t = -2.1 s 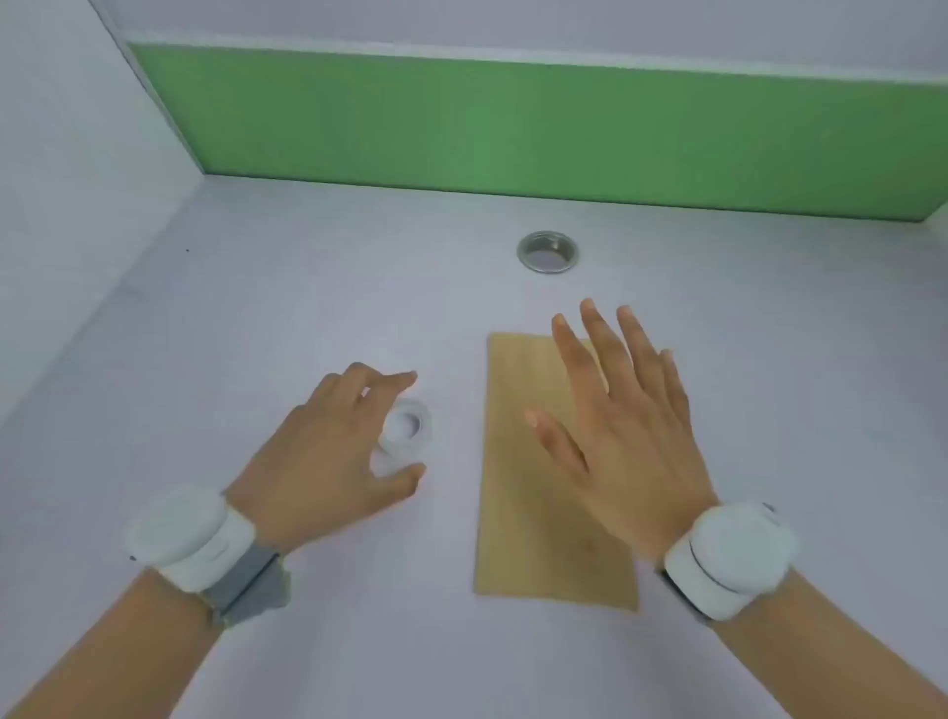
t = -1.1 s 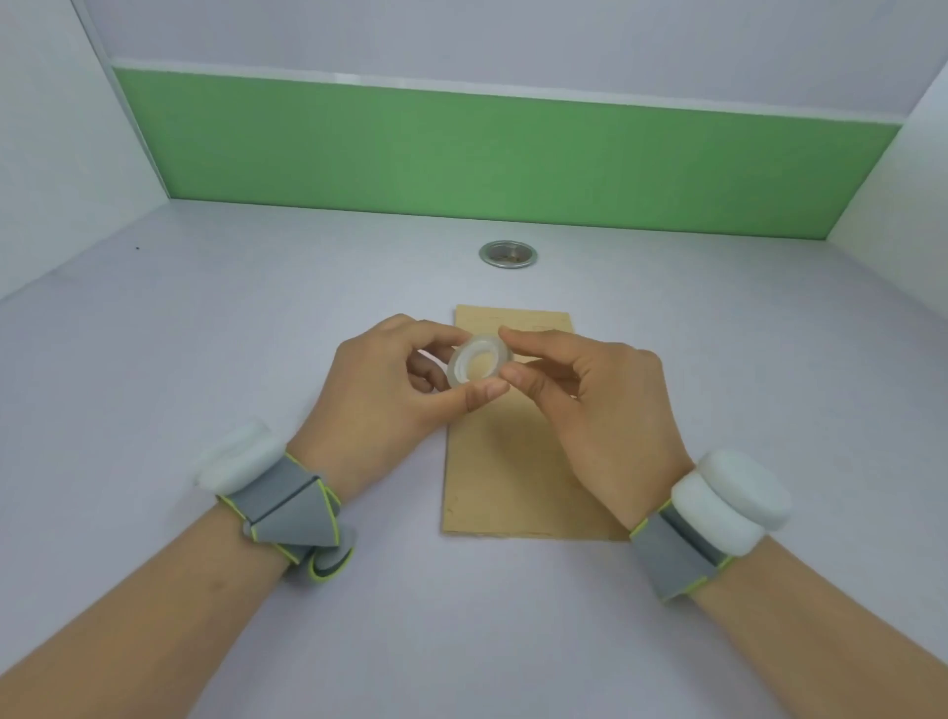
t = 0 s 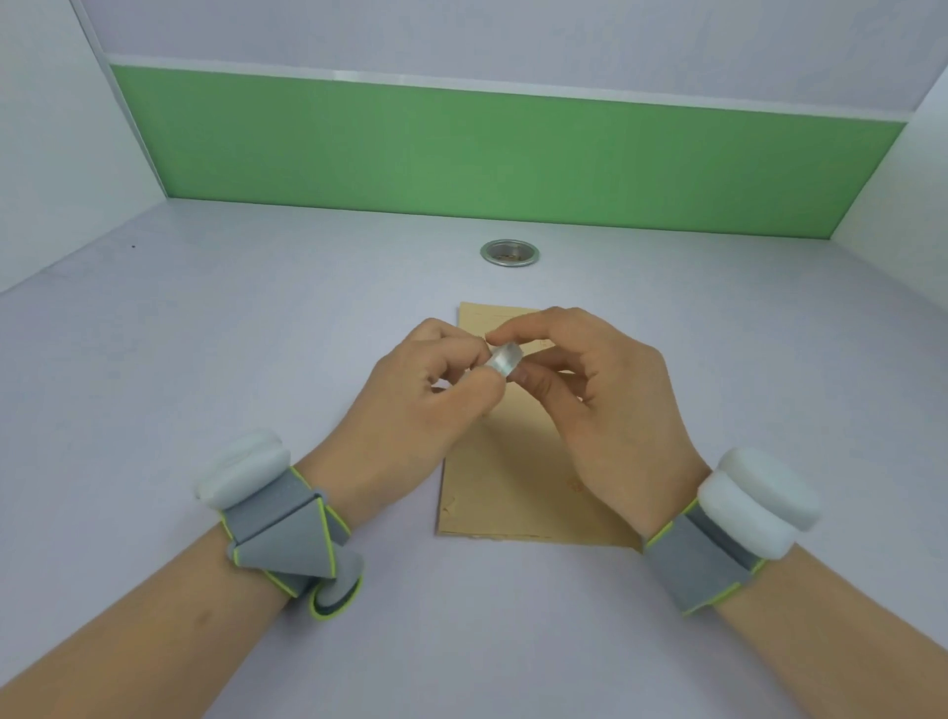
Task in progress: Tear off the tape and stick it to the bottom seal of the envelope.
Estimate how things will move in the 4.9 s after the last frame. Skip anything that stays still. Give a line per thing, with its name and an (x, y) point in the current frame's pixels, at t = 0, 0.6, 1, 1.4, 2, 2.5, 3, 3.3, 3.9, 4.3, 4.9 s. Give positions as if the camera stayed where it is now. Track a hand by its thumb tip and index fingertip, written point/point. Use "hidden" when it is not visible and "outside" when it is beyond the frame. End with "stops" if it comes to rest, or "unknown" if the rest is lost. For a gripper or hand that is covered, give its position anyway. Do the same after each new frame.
left hand: (495, 378)/(491, 414) (494, 372)/(522, 412) (484, 375)/(459, 425) (489, 376)/(487, 434) (475, 368)/(462, 394) (478, 371)/(461, 418) (484, 373)/(458, 396) (474, 383)/(454, 400) (528, 360)/(519, 407) (523, 373)/(519, 401) (525, 372)/(512, 399)
right hand: (511, 357)/(491, 336) (525, 362)/(502, 341) (497, 364)/(486, 352) (505, 369)/(493, 360) (506, 369)/(491, 362) (506, 368)/(491, 361) (506, 369)/(491, 362) (507, 372)/(490, 362) (518, 338)/(507, 314) (518, 344)/(518, 344) (544, 353)/(534, 366)

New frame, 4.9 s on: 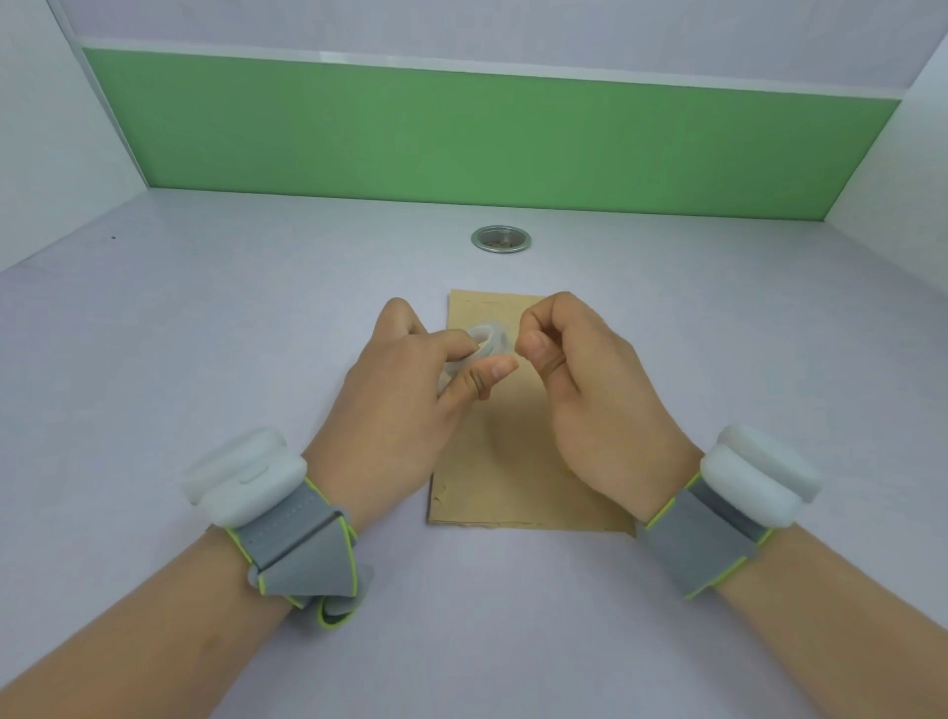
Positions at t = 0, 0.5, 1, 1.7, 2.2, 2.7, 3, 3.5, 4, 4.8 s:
small roll of clear tape: (480, 344) (473, 350) (428, 348) (422, 353) (425, 294) (427, 277) (424, 259) (478, 290) (483, 312) (475, 342)
strip of clear tape: hidden (517, 349) (513, 351) (516, 357) (523, 330) (529, 327) (486, 354) hidden hidden hidden
left hand: (514, 357)/(502, 385) (498, 357)/(479, 352) (472, 343)/(434, 353) (468, 348)/(425, 358) (450, 315)/(433, 298) (450, 311)/(461, 305) (443, 300)/(458, 299) (502, 329)/(512, 313) (514, 329)/(500, 315) (498, 342)/(510, 363)
right hand: (534, 338)/(524, 351) (518, 337)/(530, 354) (558, 336)/(567, 359) (574, 345)/(581, 369) (616, 276)/(585, 342) (631, 272)/(581, 345) (612, 254)/(585, 273) (495, 346)/(520, 251) (515, 342)/(525, 327) (508, 341)/(515, 345)

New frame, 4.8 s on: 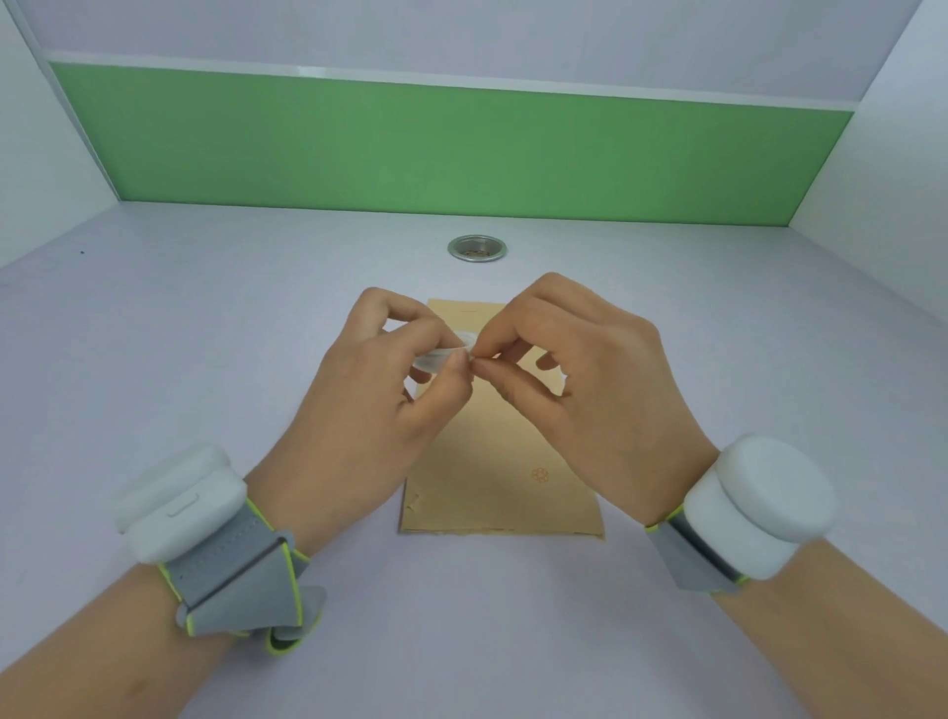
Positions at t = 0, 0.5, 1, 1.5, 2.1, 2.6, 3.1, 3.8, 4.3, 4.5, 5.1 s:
small roll of clear tape: (441, 353) (429, 364) (374, 356) (365, 363) stops
strip of clear tape: hidden hidden (522, 398) (533, 399) (538, 409) (486, 360) (516, 441) (509, 447) (495, 440) (502, 449) (507, 478)
left hand: (464, 353)/(480, 372) (472, 367)/(476, 386) (403, 348)/(389, 351) (422, 355)/(398, 323) (494, 362)/(478, 365) (461, 347)/(455, 349) (479, 430)/(474, 435) (459, 349)/(514, 398) (462, 430)/(457, 456) (463, 446)/(461, 453) (456, 452)/(455, 470)
right hand: (476, 351)/(483, 355) (482, 362)/(479, 362) (485, 361)/(483, 337) (492, 381)/(494, 282) (488, 381)/(489, 334) (525, 365)/(510, 372) (556, 441)/(555, 455) (572, 456)/(549, 458) (576, 454)/(541, 455) (571, 459)/(554, 454) (558, 474)/(572, 494)

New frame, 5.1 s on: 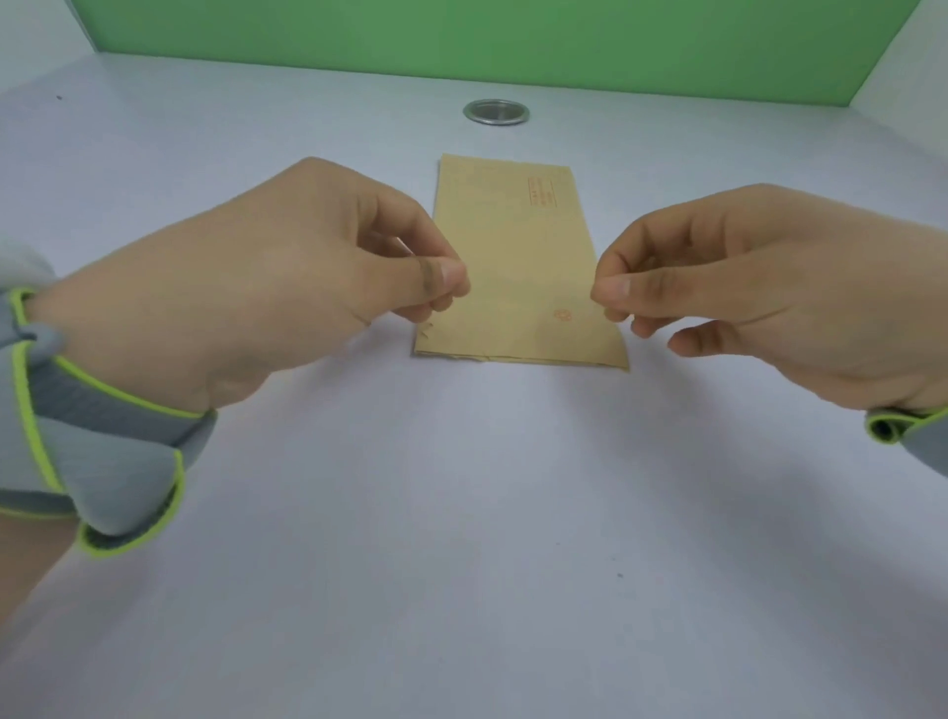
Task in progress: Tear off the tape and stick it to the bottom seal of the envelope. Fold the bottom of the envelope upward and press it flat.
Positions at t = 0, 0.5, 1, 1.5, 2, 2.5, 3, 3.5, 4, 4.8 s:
strip of clear tape: (529, 289) (519, 345) (514, 353) stops
left hand: (474, 259)/(472, 282) (474, 340)/(454, 290) (456, 339)/(458, 331) (469, 347)/(454, 323) (471, 347)/(463, 330) (470, 344)/(467, 317) (517, 329)/(441, 316) (520, 343)/(438, 317) (458, 290)/(461, 295) (462, 257)/(480, 195)
right hand: (585, 287)/(600, 303) (570, 342)/(575, 310) (564, 350)/(578, 340) (559, 353)/(576, 344) (558, 352)/(575, 343) (582, 348)/(585, 343) (500, 314)/(575, 326) (511, 349)/(577, 328) (574, 310)/(563, 300) (590, 235)/(561, 211)

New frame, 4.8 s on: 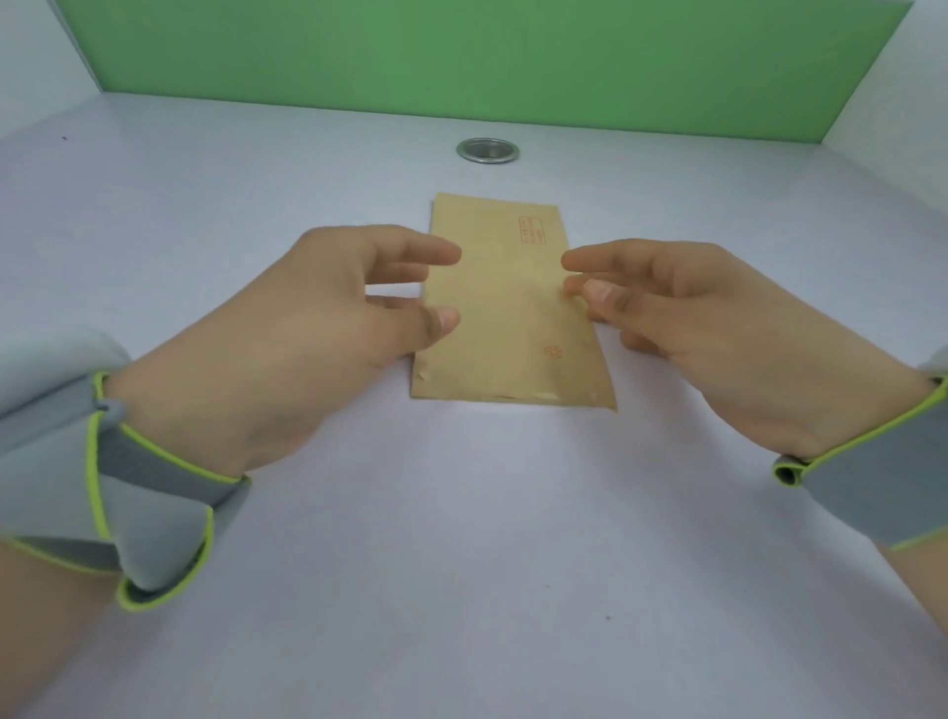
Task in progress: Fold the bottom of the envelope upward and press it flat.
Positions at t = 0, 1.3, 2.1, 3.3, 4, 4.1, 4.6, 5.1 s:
brown paper envelope: (505, 298) (510, 256) (507, 236) (504, 239) (505, 222) (504, 216) (501, 214) (504, 199)
strip of clear tape: (511, 399) (514, 403) (512, 343) (511, 300) (522, 268) (521, 256) (515, 253) (521, 240)
left hand: (457, 305)/(474, 246) (477, 391)/(494, 325) (473, 359)/(490, 276) (463, 293)/(492, 262) (515, 294)/(509, 251) (500, 263)/(508, 237) (490, 281)/(502, 231) (483, 265)/(506, 221)
right hand: (578, 282)/(550, 257) (544, 370)/(563, 232) (550, 343)/(527, 217) (573, 280)/(539, 242) (572, 271)/(540, 237) (583, 256)/(538, 236) (569, 261)/(545, 236) (566, 257)/(555, 221)

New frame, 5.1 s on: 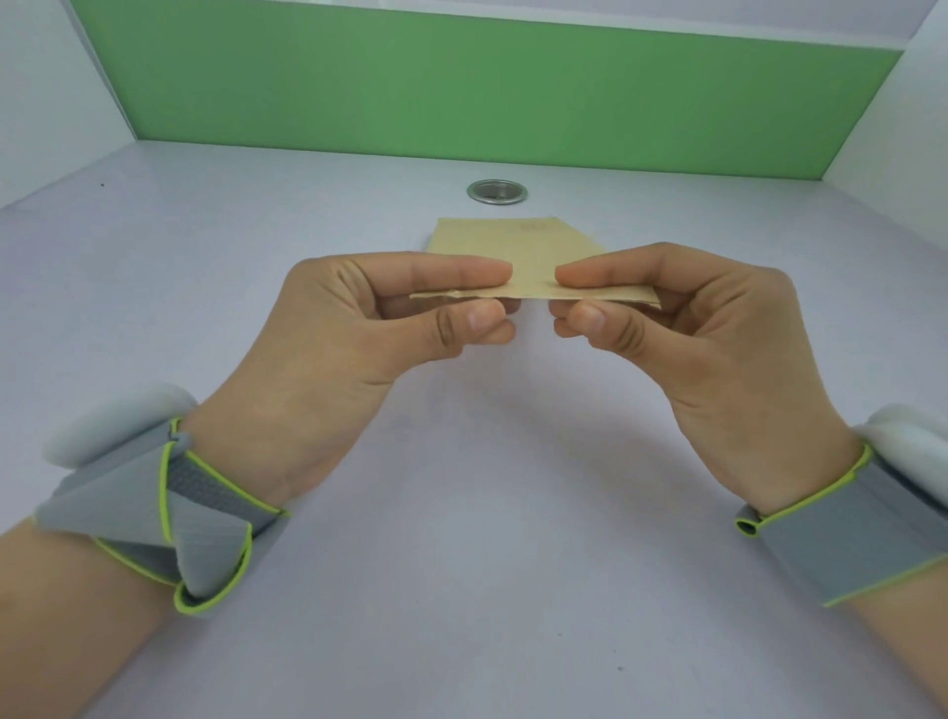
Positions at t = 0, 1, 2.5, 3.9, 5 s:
brown paper envelope: (514, 256) (499, 261) (500, 285) (499, 287) (503, 334)
strip of clear tape: (530, 295) (527, 291) (514, 325) (516, 336) (511, 435)
left hand: (496, 322)/(516, 277) (478, 300)/(519, 271) (512, 336)/(509, 324) (488, 344)/(528, 309) (524, 428)/(513, 388)
right hand: (573, 312)/(563, 276) (585, 282)/(585, 237) (539, 309)/(529, 306) (578, 323)/(557, 312) (502, 423)/(510, 375)

